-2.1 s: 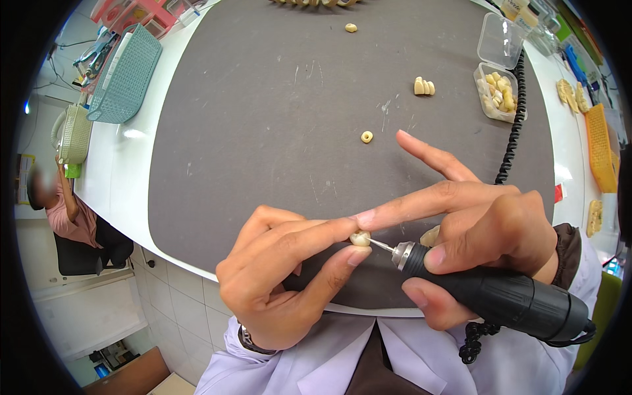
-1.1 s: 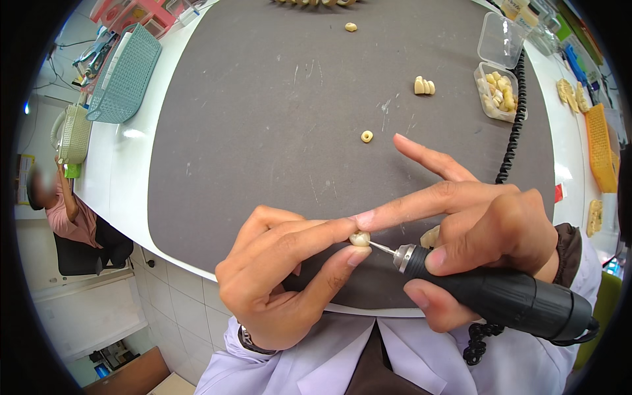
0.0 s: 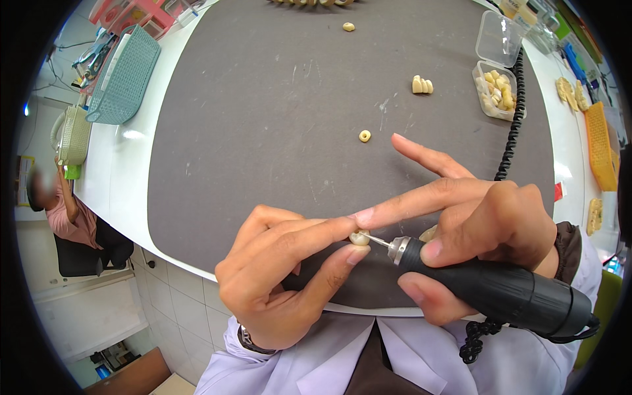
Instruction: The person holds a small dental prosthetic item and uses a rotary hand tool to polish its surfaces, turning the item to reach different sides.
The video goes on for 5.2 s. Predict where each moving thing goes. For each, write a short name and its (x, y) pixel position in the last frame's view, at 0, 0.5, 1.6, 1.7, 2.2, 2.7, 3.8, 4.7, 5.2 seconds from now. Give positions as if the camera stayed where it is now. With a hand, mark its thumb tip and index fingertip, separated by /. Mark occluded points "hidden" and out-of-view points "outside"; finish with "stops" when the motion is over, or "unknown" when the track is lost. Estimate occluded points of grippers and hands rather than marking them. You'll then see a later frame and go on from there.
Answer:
small ivory dental crown: (359, 237) (359, 237) (361, 240) (364, 240) (362, 243) (365, 245) (361, 248) (363, 248) (366, 252)
black rotary hand tool: (493, 287) (495, 291) (496, 289) (501, 291) (506, 289) (506, 292) (499, 291) (500, 293) (501, 286)
left hand: (356, 248)/(345, 223) (355, 248)/(344, 225) (354, 250)/(345, 225) (355, 250)/(345, 224) (354, 250)/(347, 227) (357, 253)/(349, 227) (357, 255)/(347, 231) (359, 256)/(351, 230) (361, 261)/(352, 237)
right hand: (401, 276)/(440, 256) (400, 277)/(439, 258) (403, 278)/(442, 252) (404, 279)/(443, 253) (408, 282)/(446, 253) (410, 285)/(445, 266) (408, 291)/(445, 269) (410, 297)/(439, 286) (406, 282)/(448, 257)

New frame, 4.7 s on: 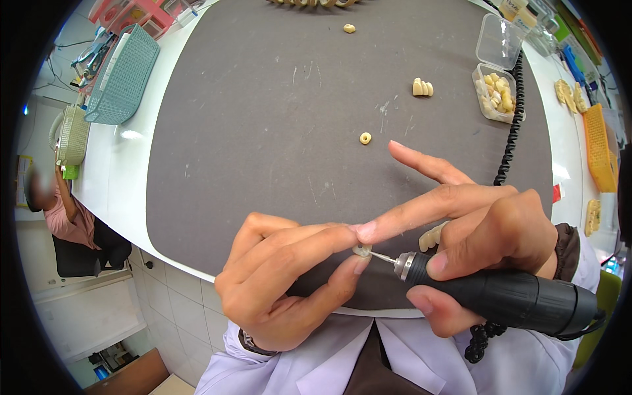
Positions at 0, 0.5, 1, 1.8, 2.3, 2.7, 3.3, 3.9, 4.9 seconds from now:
small ivory dental crown: (362, 250) (366, 253) (363, 247) (361, 246) (358, 247) (358, 247) (341, 240) (346, 248) (352, 242)
black rotary hand tool: (499, 293) (499, 286) (501, 284) (505, 287) (500, 286) (503, 285) (494, 286) (492, 295) (485, 301)
left hand: (358, 257)/(351, 232) (361, 263)/(352, 238) (358, 259)/(351, 231) (358, 255)/(347, 231) (354, 257)/(345, 231) (355, 257)/(347, 231) (349, 253)/(331, 222) (351, 252)/(333, 231) unknown
right hand: (410, 298)/(438, 286) (406, 283)/(448, 258) (406, 283)/(448, 255) (403, 284)/(448, 261) (401, 284)/(445, 259) (403, 279)/(449, 253) (401, 283)/(431, 250) (401, 288)/(416, 285) (392, 284)/(423, 280)

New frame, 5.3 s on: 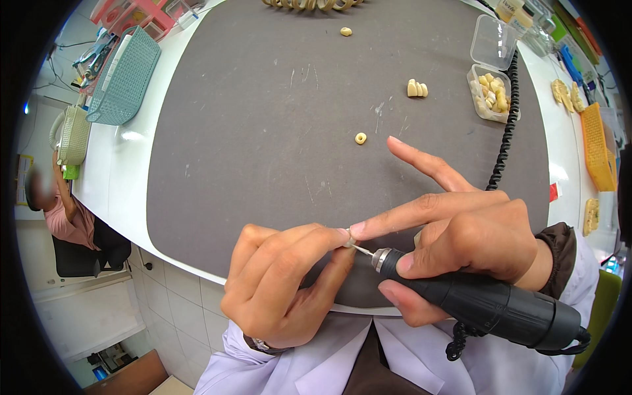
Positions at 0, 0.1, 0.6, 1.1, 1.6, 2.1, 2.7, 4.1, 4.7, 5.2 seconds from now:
right hand: (385, 282)/(414, 277) (385, 281)/(414, 277) (386, 280)/(412, 277) (385, 282)/(414, 278) (382, 281)/(413, 277) (383, 281)/(415, 274) (383, 281)/(412, 276) (372, 283)/(401, 276) (379, 283)/(409, 276) (383, 277)/(412, 275)

